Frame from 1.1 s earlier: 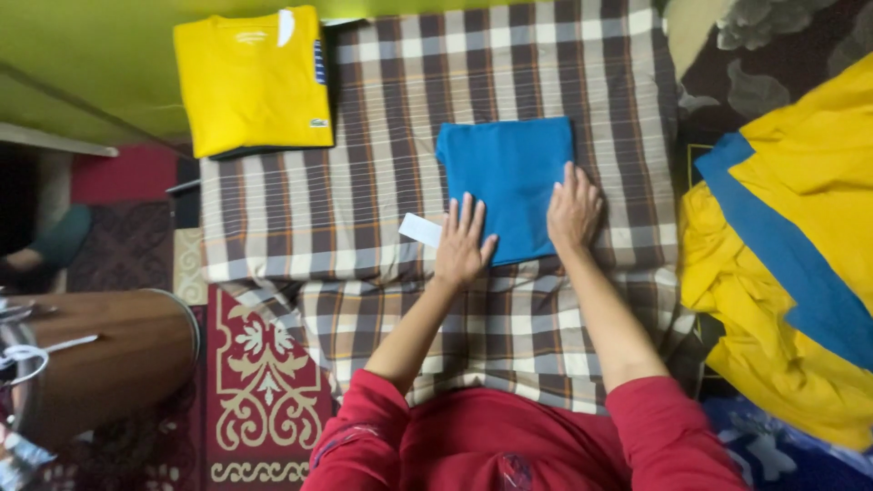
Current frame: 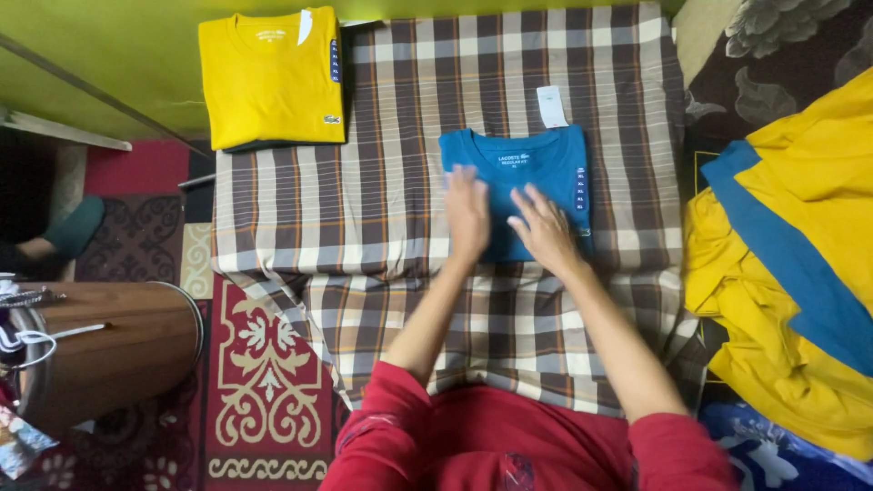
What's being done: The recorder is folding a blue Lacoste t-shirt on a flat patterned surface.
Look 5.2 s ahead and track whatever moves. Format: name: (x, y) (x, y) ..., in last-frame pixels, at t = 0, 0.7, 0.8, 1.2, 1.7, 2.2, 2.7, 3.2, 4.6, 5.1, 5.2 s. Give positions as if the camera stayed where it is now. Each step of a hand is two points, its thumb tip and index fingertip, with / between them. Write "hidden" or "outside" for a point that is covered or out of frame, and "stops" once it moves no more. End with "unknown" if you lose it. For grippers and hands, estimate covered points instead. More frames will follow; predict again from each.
left hand: (482, 185)/(472, 166) (513, 212)/(490, 182) (510, 207)/(486, 177) (474, 151)/(443, 127) (496, 157)/(473, 132) (495, 154)/(474, 129) (493, 153)/(472, 128) (495, 153)/(472, 127) (482, 195)/(464, 166) (501, 214)/(478, 183) (490, 211)/(468, 183)
right hand: (514, 223)/(508, 197) (521, 177)/(532, 150) (525, 171)/(536, 146) (522, 167)/(532, 140) (524, 167)/(533, 140) (508, 159)/(522, 128) (528, 175)/(547, 146) (519, 168)/(529, 140) (527, 168)/(536, 141) stops

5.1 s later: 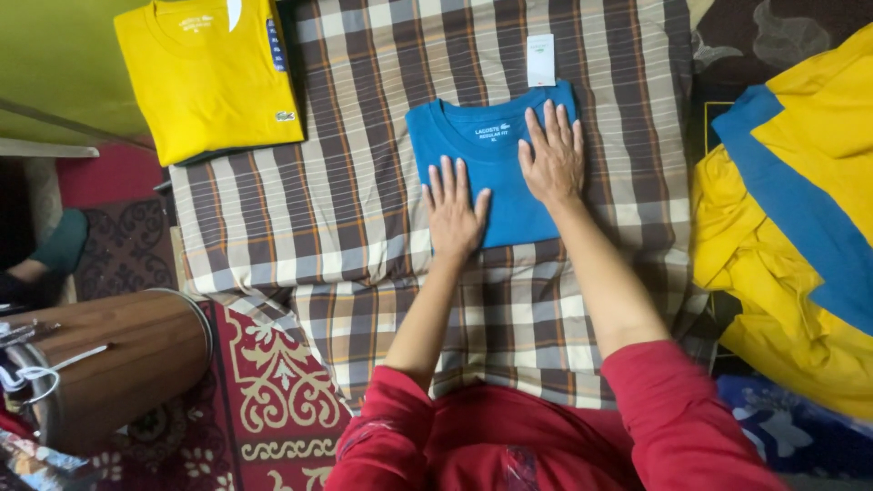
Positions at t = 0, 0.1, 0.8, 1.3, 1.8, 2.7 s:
blue Lacoste t-shirt with white tag: (498, 169) (498, 169) (496, 174) (477, 175) (232, 98) (214, 100)
left hand: (491, 194)/(462, 161) (479, 192)/(451, 162) (451, 191)/(418, 173) (406, 160)/(398, 158) (134, 83)/(128, 78) (215, 156)/(185, 158)
right hand: (520, 141)/(528, 110) (519, 144)/(527, 113) (557, 174)/(571, 151) (520, 153)/(532, 138) (266, 56)/(270, 27) (309, 165)/(292, 149)

